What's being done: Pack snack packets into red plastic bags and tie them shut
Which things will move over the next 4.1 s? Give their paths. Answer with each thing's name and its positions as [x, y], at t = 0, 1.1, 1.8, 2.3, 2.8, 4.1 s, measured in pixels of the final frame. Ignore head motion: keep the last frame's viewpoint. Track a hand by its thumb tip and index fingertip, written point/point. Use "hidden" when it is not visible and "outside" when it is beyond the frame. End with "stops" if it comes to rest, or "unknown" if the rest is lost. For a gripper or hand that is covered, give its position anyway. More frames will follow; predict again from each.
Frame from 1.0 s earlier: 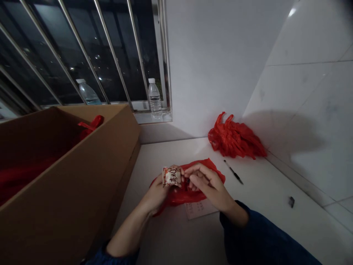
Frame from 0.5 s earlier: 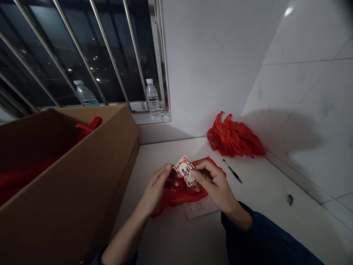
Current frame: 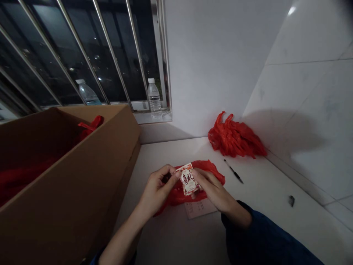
red plastic bag of snacks: [186, 188] [188, 185] [189, 183] [196, 205] [212, 190] [190, 193]
left hand: [181, 172]/[178, 182] [165, 200]/[159, 170] [158, 189]/[158, 161] unknown
right hand: [192, 171]/[184, 181] [209, 176]/[202, 171] [227, 166]/[230, 166] [257, 144]/[253, 144] [196, 184]/[200, 154] [204, 194]/[208, 199]

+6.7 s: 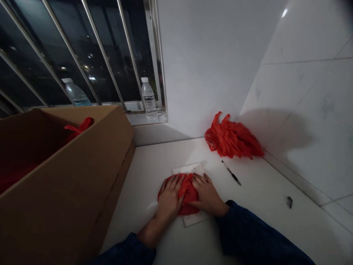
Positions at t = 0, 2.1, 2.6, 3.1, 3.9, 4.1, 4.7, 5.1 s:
red plastic bag of snacks: [185, 194] hidden [16, 154] stops
red plastic bag of snacks: hidden hidden hidden hidden [213, 136] [211, 137] [206, 140] [197, 187]
right hand: [187, 204]/[188, 179] [195, 202]/[201, 212] [195, 196]/[196, 206] [195, 194]/[194, 199] [206, 142]/[208, 139] unknown

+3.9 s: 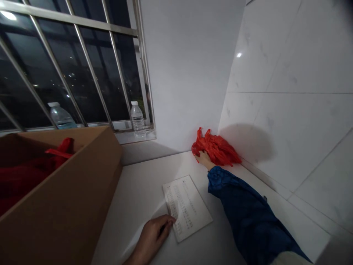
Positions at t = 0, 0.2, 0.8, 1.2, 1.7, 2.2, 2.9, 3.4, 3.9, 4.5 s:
red plastic bag of snacks: [200, 149] [198, 151] [194, 154] [187, 199] [183, 220] [176, 215] [178, 218] stops
left hand: [172, 222]/[177, 225] [172, 222]/[176, 225] [172, 223]/[177, 225] [171, 203]/[172, 198] [173, 201]/[175, 202] [170, 201]/[171, 195] [178, 206]/[179, 208] stops

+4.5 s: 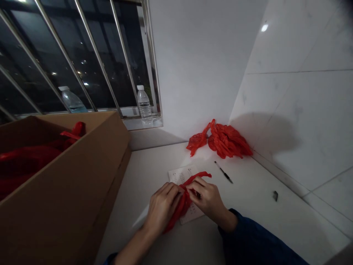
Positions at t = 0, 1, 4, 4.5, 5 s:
left hand: [181, 194]/[182, 195] [176, 190]/[177, 192] [178, 211]/[174, 196] [173, 199]/[173, 200] [172, 215]/[173, 213]
right hand: [191, 189]/[187, 191] [198, 183]/[196, 183] [190, 211]/[184, 192] [192, 187]/[187, 187] [195, 200]/[188, 199]

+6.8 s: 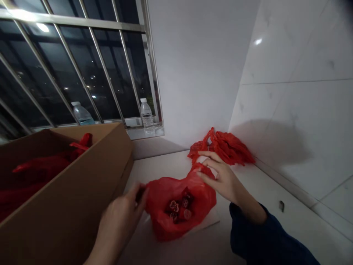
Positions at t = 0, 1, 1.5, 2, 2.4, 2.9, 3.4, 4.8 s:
red plastic bag of snacks: [179, 206] [174, 203] [179, 203] [181, 203] [180, 206] [178, 207] [174, 196] [173, 190]
left hand: [147, 192]/[146, 196] [149, 169]/[148, 169] [174, 173]/[168, 161] [179, 177]/[181, 164] [178, 170]/[184, 163] [177, 170]/[183, 170] [155, 163]/[150, 157] [176, 167]/[177, 174]
right hand: [200, 174]/[201, 175] [197, 160]/[193, 157] [181, 171]/[174, 170] [187, 167]/[184, 179] [189, 176]/[184, 178] [189, 176]/[190, 177] [201, 188]/[207, 191] [171, 206]/[168, 172]

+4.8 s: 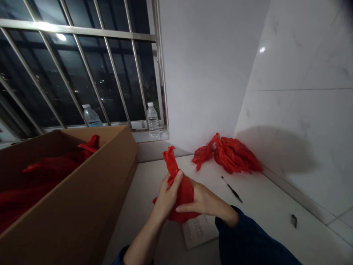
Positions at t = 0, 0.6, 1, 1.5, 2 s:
red plastic bag of snacks: [179, 196] [176, 198] [185, 195] [189, 203] [188, 203]
left hand: [183, 172]/[183, 179] [179, 169]/[181, 180] [180, 173]/[181, 180] [187, 211]/[190, 188] [187, 208]/[189, 188]
right hand: [177, 213]/[174, 176] [173, 222]/[167, 189] [187, 197]/[188, 194] [190, 216]/[189, 191] [191, 219]/[190, 193]

